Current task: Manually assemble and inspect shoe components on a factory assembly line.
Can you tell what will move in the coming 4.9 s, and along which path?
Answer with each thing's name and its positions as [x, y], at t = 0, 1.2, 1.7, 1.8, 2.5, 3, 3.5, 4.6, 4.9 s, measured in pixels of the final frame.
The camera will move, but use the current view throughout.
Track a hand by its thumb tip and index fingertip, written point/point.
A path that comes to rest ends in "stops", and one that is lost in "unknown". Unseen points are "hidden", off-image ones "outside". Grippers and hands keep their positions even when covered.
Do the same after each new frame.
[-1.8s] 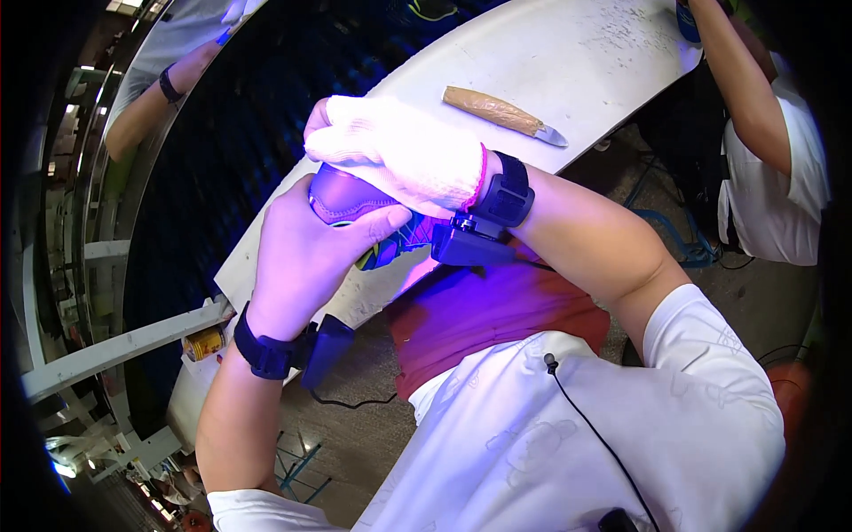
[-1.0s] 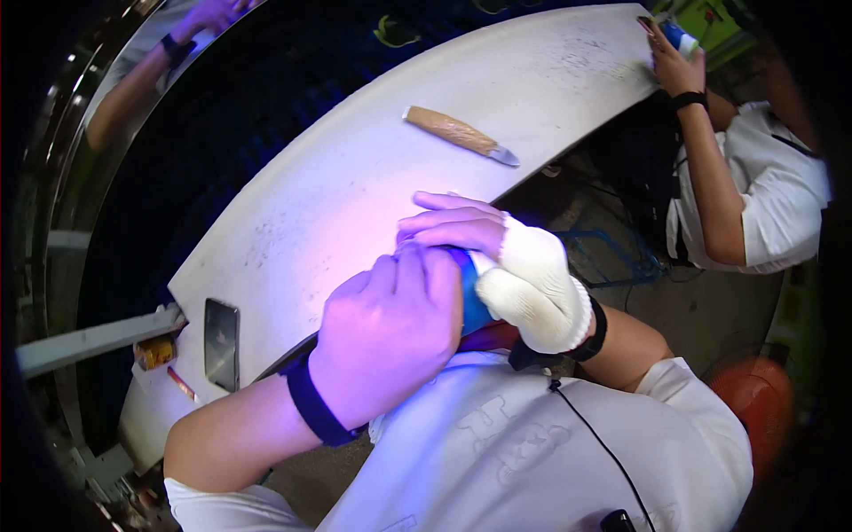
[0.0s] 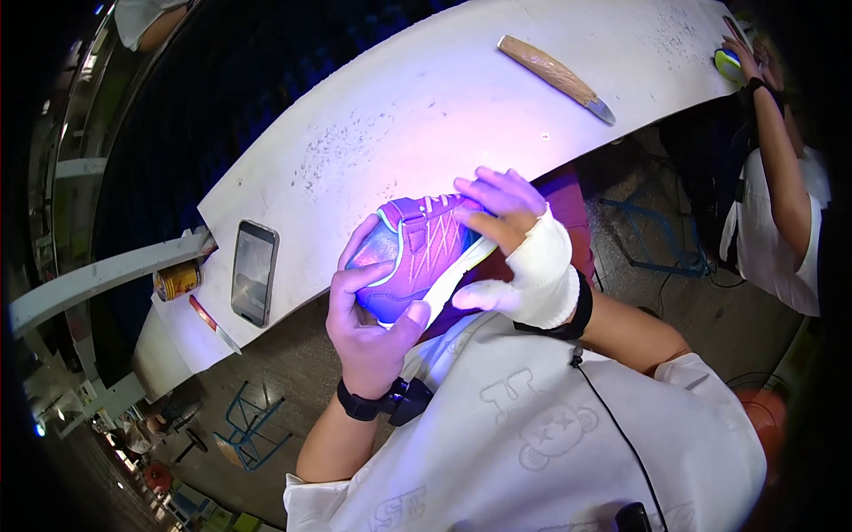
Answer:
blue sneaker with white sole: [419, 255] [443, 238] [477, 245] [629, 10] hidden hidden hidden hidden hidden
blue laced shoe upper: outside outside outside outside outside [398, 1] [408, 145] [402, 196] [396, 223]
white and lime shoe sole: hidden hidden hidden hidden hidden hidden hidden [514, 193] [441, 283]
left hand: [430, 306]/[391, 267] [451, 279]/[404, 250] [429, 326]/[374, 200] [415, 350]/[360, 183] [383, 236]/[385, 222] outside [362, 131]/[385, 124] [440, 223]/[388, 181] [419, 276]/[401, 268]
right hand: [457, 292]/[465, 194] [504, 238]/[486, 181] [599, 271]/[613, 152] unknown

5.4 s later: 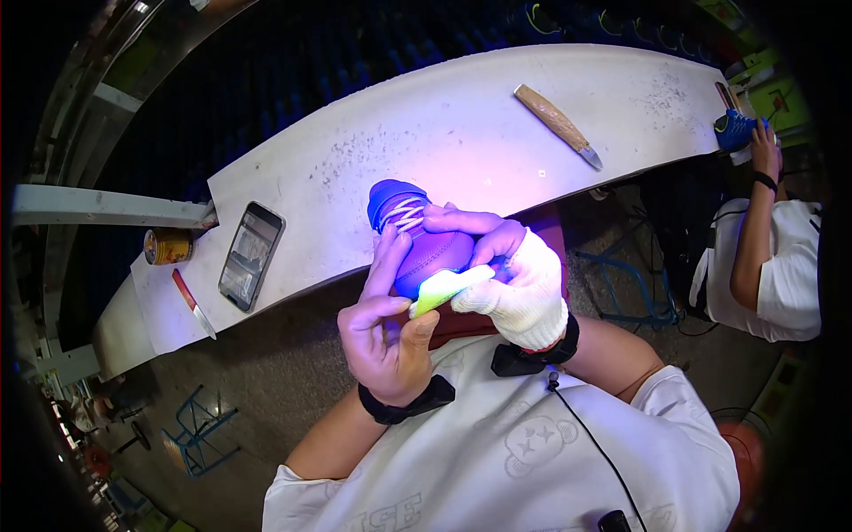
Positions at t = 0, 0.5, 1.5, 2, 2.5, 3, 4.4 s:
blue laced shoe upper: [419, 239] [406, 240] [366, 260] [345, 268] [453, 215] [442, 218] [365, 190]
white and lime shoe sole: [449, 286] [439, 302] [377, 312] [382, 301] [479, 258] [488, 270] [428, 152]
left hand: [437, 320]/[397, 301] [448, 309]/[426, 271] [366, 332]/[339, 304] [376, 314]/[317, 257] [460, 291]/[455, 228] [485, 284]/[452, 277] [409, 231]/[373, 181]
right hand: [453, 299]/[469, 272] [440, 316]/[476, 277] [403, 295]/[409, 265] [391, 297]/[395, 279] [497, 305]/[498, 207] [477, 300]/[474, 226] [410, 98]/[407, 118]

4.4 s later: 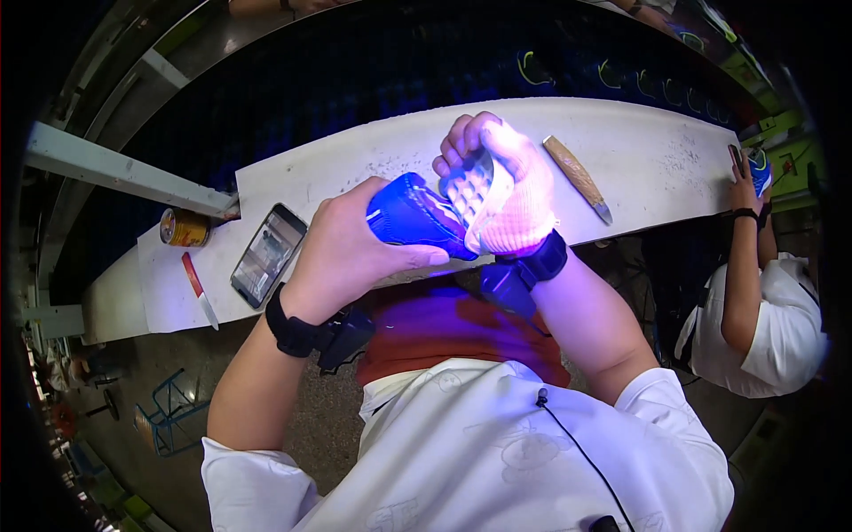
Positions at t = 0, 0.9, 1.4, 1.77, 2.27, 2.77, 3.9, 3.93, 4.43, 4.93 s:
blue laced shoe upper: [415, 217] [517, 257] [416, 265] [424, 262] hidden hidden hidden hidden hidden hidden
white and lime shoe sole: [475, 193] [534, 241] [429, 302] [437, 295] hidden hidden hidden hidden hidden hidden
blue laced shoe upper: [534, 65] [534, 65] [534, 65] [534, 65] [534, 65] [534, 65] [428, 219] [421, 222] [432, 214] [460, 190]
white and lime shoe sole: hidden hidden hidden hidden hidden hidden hidden hidden outside [568, 236]
left hand: [440, 259]/[412, 206] [512, 294]/[484, 237] [442, 327]/[397, 250] [435, 312]/[403, 258] [460, 343]/[426, 263] [385, 278]/[365, 243] [432, 227]/[426, 203] [434, 238]/[427, 204] [450, 233]/[438, 192] [488, 202]/[468, 167]
right hand: [468, 140]/[459, 156] [554, 219]/[474, 204] [438, 311]/[442, 223] [458, 294]/[456, 225] [779, 206]/[762, 167] outside outside outside [625, 7]/outside [628, 235]/[612, 212]

